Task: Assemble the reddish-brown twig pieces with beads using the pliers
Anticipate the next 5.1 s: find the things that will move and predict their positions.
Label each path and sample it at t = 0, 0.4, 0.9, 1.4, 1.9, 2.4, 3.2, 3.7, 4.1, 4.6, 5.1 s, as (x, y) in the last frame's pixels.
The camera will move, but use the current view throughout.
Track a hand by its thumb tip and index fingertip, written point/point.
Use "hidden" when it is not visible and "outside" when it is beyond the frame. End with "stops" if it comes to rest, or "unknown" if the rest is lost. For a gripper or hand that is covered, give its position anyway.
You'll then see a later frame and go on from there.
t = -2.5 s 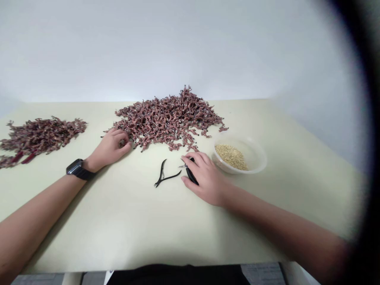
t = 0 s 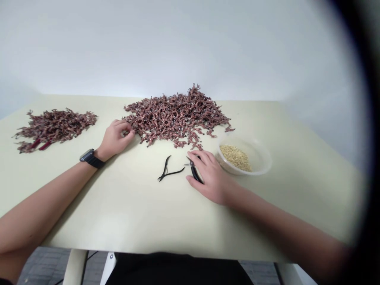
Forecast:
reddish-brown twig piece: hidden hidden hidden hidden hidden hidden (144, 134) (157, 145) (158, 145) (158, 147) (161, 151)
left hand: (134, 132)/(133, 133) (134, 133)/(133, 133) (131, 132)/(131, 133) (128, 128)/(125, 131) (131, 129)/(130, 130) (130, 129)/(129, 130) (145, 138)/(145, 133) (163, 148)/(160, 148) (161, 147)/(159, 146) (164, 150)/(162, 147) (166, 153)/(161, 150)
right hand: (190, 176)/(188, 154) (190, 177)/(187, 155) (191, 177)/(188, 154) (192, 180)/(189, 156) (190, 176)/(188, 155) (188, 173)/(186, 154) (190, 182)/(186, 161) (233, 152)/(231, 157) (233, 149)/(229, 152) (233, 149)/(231, 152) (233, 141)/(231, 144)

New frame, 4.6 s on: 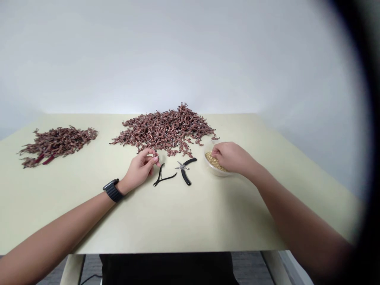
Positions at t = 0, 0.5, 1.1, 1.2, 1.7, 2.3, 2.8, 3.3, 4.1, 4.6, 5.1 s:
reddish-brown twig piece: (153, 156) (156, 159) (168, 167) (171, 168) (177, 175) (172, 175) (173, 177) stops
left hand: (159, 158)/(157, 156) (160, 161)/(156, 159) (167, 169)/(163, 169) (168, 170)/(166, 167) (175, 179)/(176, 178) (172, 176)/(170, 182) (174, 178)/(170, 190) (174, 179)/(169, 192) (175, 180)/(171, 192) (173, 182)/(171, 193) (172, 182)/(182, 182)
right hand: (219, 155)/(217, 158) (217, 148)/(215, 151) (186, 169)/(184, 169) (184, 169)/(183, 171) (182, 170)/(183, 174) (181, 172)/(181, 175) (179, 178)/(178, 179) (179, 179)/(178, 181) (179, 181)/(178, 184) (177, 180)/(178, 182) (210, 149)/(207, 150)

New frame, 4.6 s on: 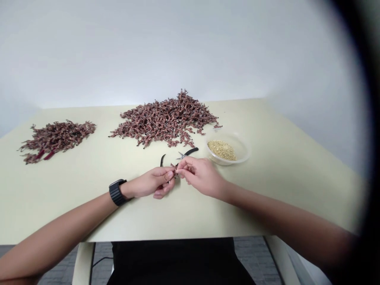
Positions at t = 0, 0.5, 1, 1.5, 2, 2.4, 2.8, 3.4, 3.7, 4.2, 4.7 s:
reddish-brown twig piece: (175, 169) (173, 168) (171, 167) (171, 166) (174, 163) (184, 154) (179, 156) stops
left hand: (174, 172)/(173, 183) (174, 172)/(184, 172) (174, 170)/(175, 171) (174, 168)/(175, 172) (178, 167)/(180, 171) (192, 156)/(191, 162) (184, 156)/(185, 159) (183, 155)/(188, 158) (182, 155)/(188, 158) (182, 156)/(188, 158) (186, 158)/(188, 160)
right hand: (179, 169)/(180, 172) (213, 135)/(210, 137) (220, 140)/(218, 140) (221, 141)/(220, 145) (217, 139)/(218, 142) (218, 137)/(219, 140) (211, 132)/(210, 136) (190, 153)/(188, 156) (190, 153)/(187, 155) (190, 155)/(187, 158) (188, 159)/(185, 159)

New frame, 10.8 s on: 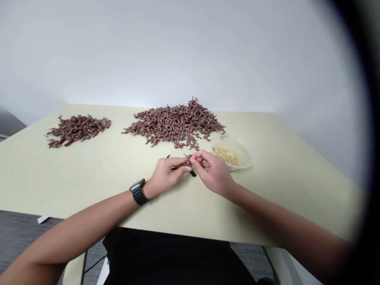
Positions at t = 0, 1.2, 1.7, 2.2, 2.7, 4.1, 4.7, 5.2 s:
left hand: (192, 169)/(194, 168) (193, 173)/(195, 172) (193, 172)/(193, 171) (192, 172)/(190, 174) (192, 173)/(191, 178) (193, 173)/(193, 177) (187, 169)/(190, 169) (192, 171)/(192, 176)

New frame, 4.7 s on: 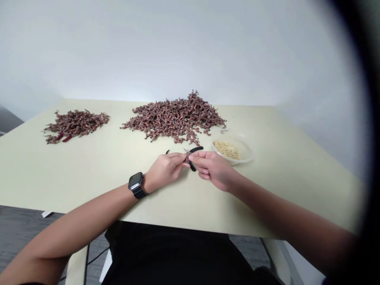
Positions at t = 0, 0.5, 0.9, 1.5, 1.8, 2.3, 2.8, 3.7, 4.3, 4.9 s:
right hand: (189, 156)/(193, 163) (191, 157)/(191, 158) (190, 157)/(192, 162) (193, 160)/(189, 158) (193, 162)/(191, 163) (194, 163)/(192, 166) (191, 160)/(192, 165) (193, 163)/(194, 169) (193, 159)/(194, 165) (193, 163)/(195, 169)

